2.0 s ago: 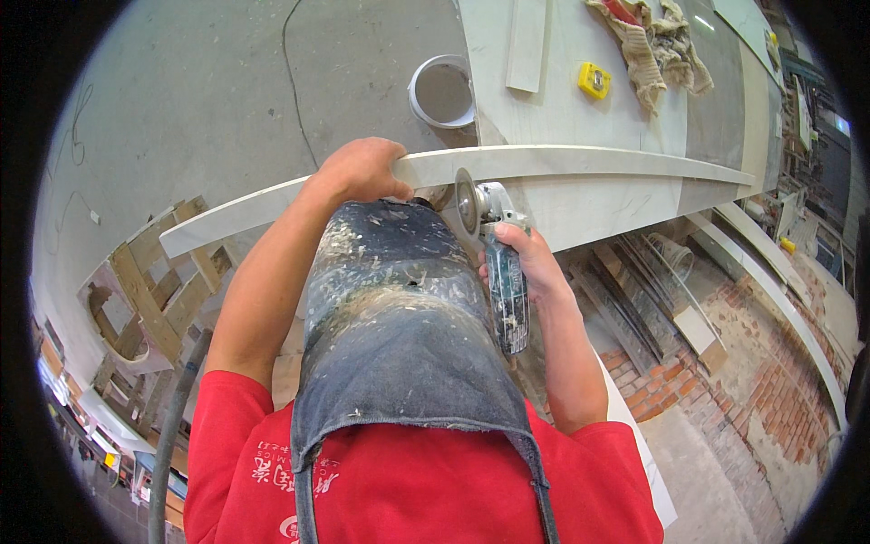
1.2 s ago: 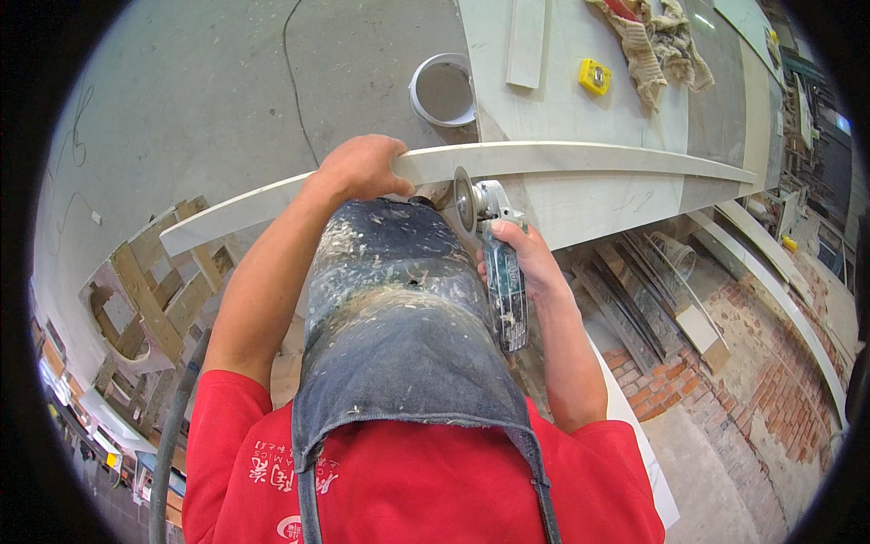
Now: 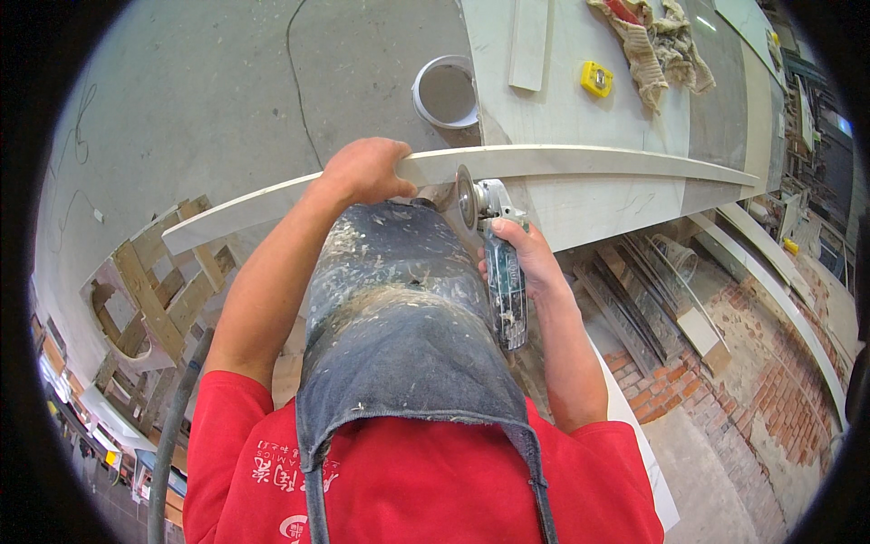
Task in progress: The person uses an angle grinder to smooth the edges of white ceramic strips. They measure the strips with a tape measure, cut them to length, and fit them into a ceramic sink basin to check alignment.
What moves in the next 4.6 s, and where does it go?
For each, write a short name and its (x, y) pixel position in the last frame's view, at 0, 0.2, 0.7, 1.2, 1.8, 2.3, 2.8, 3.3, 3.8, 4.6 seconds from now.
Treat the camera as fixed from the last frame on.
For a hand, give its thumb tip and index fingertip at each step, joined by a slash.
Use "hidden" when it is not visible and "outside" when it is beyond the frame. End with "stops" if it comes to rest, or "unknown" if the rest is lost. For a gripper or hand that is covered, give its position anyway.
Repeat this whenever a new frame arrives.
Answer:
right hand: (496, 219)/(491, 233) (496, 218)/(491, 231) (497, 213)/(490, 224) (496, 212)/(492, 219) (495, 211)/(493, 215) (498, 209)/(491, 219) (496, 211)/(493, 215) (497, 218)/(491, 225) (489, 244)/(484, 249) (499, 206)/(497, 206)

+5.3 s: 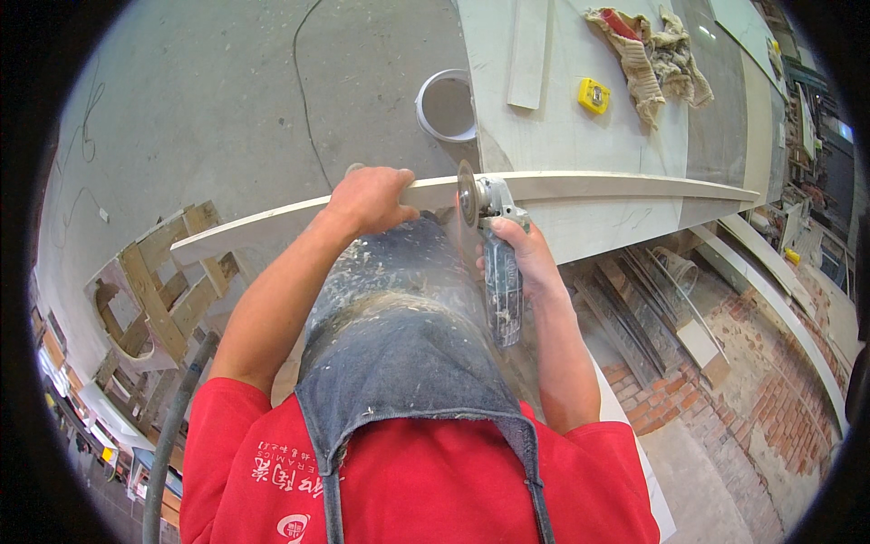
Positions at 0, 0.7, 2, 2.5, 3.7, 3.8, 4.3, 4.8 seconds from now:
angle grinder: (499, 261) (496, 271) (519, 336) (467, 321) (460, 317) (457, 316) (463, 317) (467, 320)
longer white ceramic strip: (421, 193) (421, 194) (428, 136) (540, 130) (540, 150) stops
left hand: (409, 214)/(400, 190) (410, 216)/(401, 191) (475, 201)/(484, 184) (526, 196)/(538, 192) (513, 211)/(525, 208) (512, 211)/(524, 206) stops
right hand: (497, 218)/(487, 223) (491, 234)/(486, 237) (555, 327)/(526, 310) (505, 310)/(484, 295) (496, 298)/(480, 287) (495, 297)/(479, 285) (500, 302)/(481, 287) (506, 303)/(486, 288)

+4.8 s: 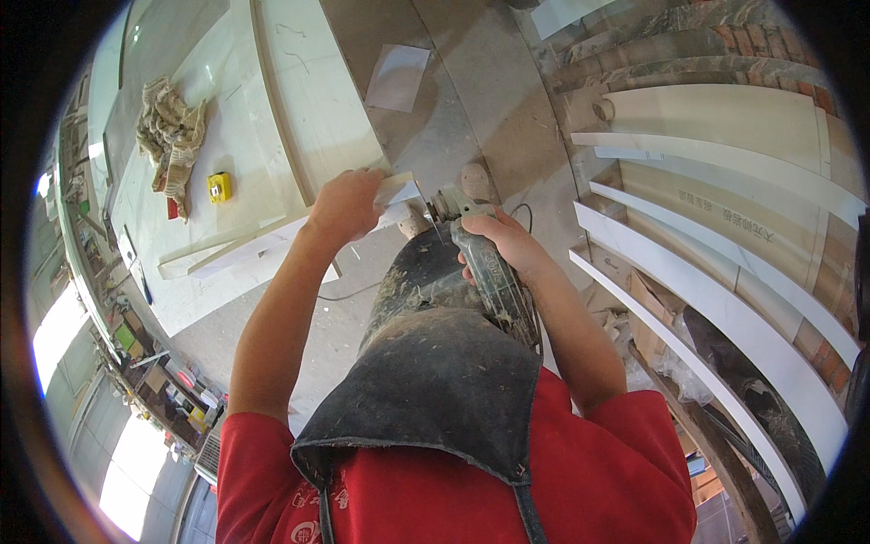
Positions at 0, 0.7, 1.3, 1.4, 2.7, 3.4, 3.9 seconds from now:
angle grinder: (488, 268) (485, 262) (473, 244) (473, 243) (575, 224) (580, 217) (588, 226)
longer white ceramic strip: (296, 233) (299, 233) (296, 232) (296, 231) (275, 229) (285, 217) (203, 257)
left hand: (378, 209)/(373, 184) (380, 208)/(376, 184) (379, 208)/(374, 183) (378, 208)/(373, 184) (400, 195)/(398, 172) (360, 191)/(359, 177) (147, 192)/(134, 199)
right hand: (465, 220)/(463, 223) (464, 214)/(461, 213) (457, 193)/(459, 203) (455, 191)/(458, 199) (576, 180)/(560, 205) (587, 178)/(565, 205) (599, 189)/(575, 205)

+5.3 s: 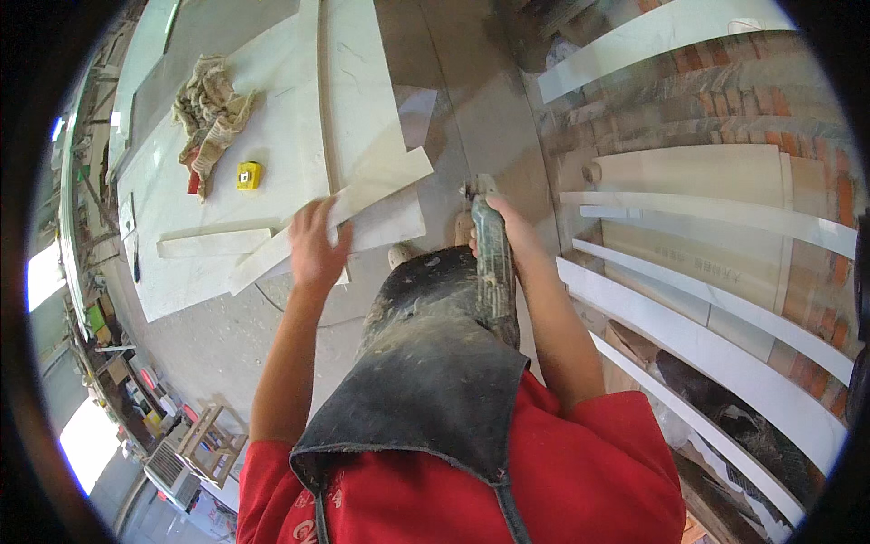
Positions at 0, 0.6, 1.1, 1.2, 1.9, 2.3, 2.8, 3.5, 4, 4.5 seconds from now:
angle grinder: (492, 258) (462, 247) (465, 247) (463, 246) (465, 247) (466, 246) (465, 242) (541, 242) (524, 208) (388, 280)
longer white ceramic strip: (330, 214) (335, 218) (337, 219) (335, 219) (339, 218) (339, 218) (337, 219) (328, 225) (312, 243) (213, 258)
left hand: (344, 224)/(331, 201) (401, 200)/(394, 164) (406, 200)/(398, 165) (406, 200)/(399, 165) (407, 201)/(400, 166) (407, 202)/(399, 166) (404, 203)/(396, 167) (375, 219)/(359, 183) (332, 251)/(322, 217) (223, 268)/(221, 244)
right hand: (490, 195)/(476, 217) (467, 193)/(451, 213) (471, 193)/(454, 214) (470, 193)/(454, 213) (470, 193)/(460, 211) (469, 192)/(457, 211) (467, 190)/(456, 209) (561, 197)/(532, 210) (555, 166)/(494, 164) (428, 249)/(369, 222)

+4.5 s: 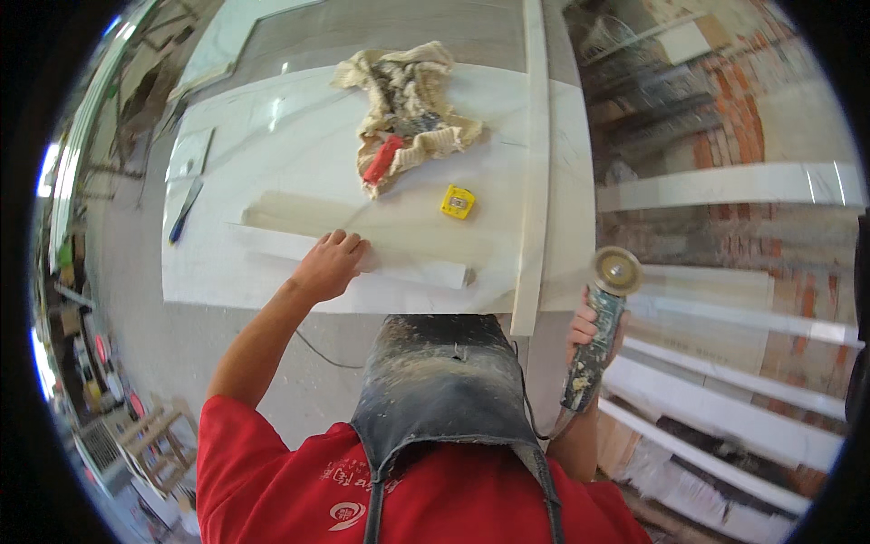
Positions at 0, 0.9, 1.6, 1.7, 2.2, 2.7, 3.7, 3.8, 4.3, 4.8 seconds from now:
angle grinder: (597, 330) (567, 258) (572, 240) (572, 240) (572, 240) hidden hidden hidden hidden hidden
yellow tape measure: (458, 203) (458, 203) (458, 203) (458, 203) (348, 238) (136, 327) (98, 161) (102, 147) (126, 53) outside
longer white ceramic strip: (347, 258) (346, 255) (298, 367) (284, 372) (220, 434) (143, 374) (96, 159) (101, 133) (135, 43) outside
shorter white ceramic strip: (347, 223) (359, 237) (288, 366) (272, 374) (208, 444) (133, 383) (90, 158) (95, 133) (132, 41) outside
left hand: (357, 275)/(367, 248) (320, 265)/(328, 242) (310, 406)/(296, 397) (305, 414)/(295, 406) (240, 460)/(242, 446) (160, 404)/(162, 396) (91, 185)/(92, 182) (94, 160)/(96, 155) (126, 59)/(131, 57) outside
right hand: (631, 314)/(589, 287) (565, 276)/(552, 271) (532, 279)/(562, 244) (487, 230)/(519, 202) (366, 212)/(362, 213) (138, 325)/(142, 322) (105, 155)/(110, 151) (106, 142)/(114, 136) (125, 51)/(131, 50) outside

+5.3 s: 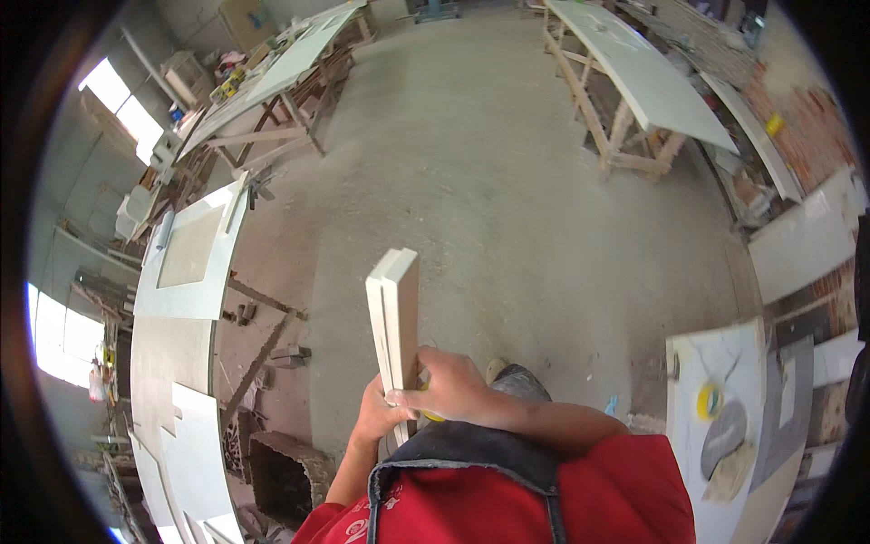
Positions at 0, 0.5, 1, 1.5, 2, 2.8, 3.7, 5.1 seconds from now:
yellow tape measure: (432, 416) (471, 123) (518, 31) (510, 9) outside outside outside outside
longer white ceramic strip: (406, 347) (465, 109) (521, 30) (514, 8) outside outside outside outside
shorter white ceramic strip: (386, 347) (424, 123) (449, 55) (459, 27) (466, 9) outside outside outside
left hand: (418, 417)/(410, 368) (430, 137)/(438, 149) (454, 59)/(449, 69) (465, 28)/(459, 34) (468, 12)/(462, 13) (463, 1)/(458, 1) outside outside
right hand: (394, 396)/(407, 369) (453, 120)/(456, 117) (517, 32)/(514, 31) (511, 12)/(509, 12) outside outside outside outside

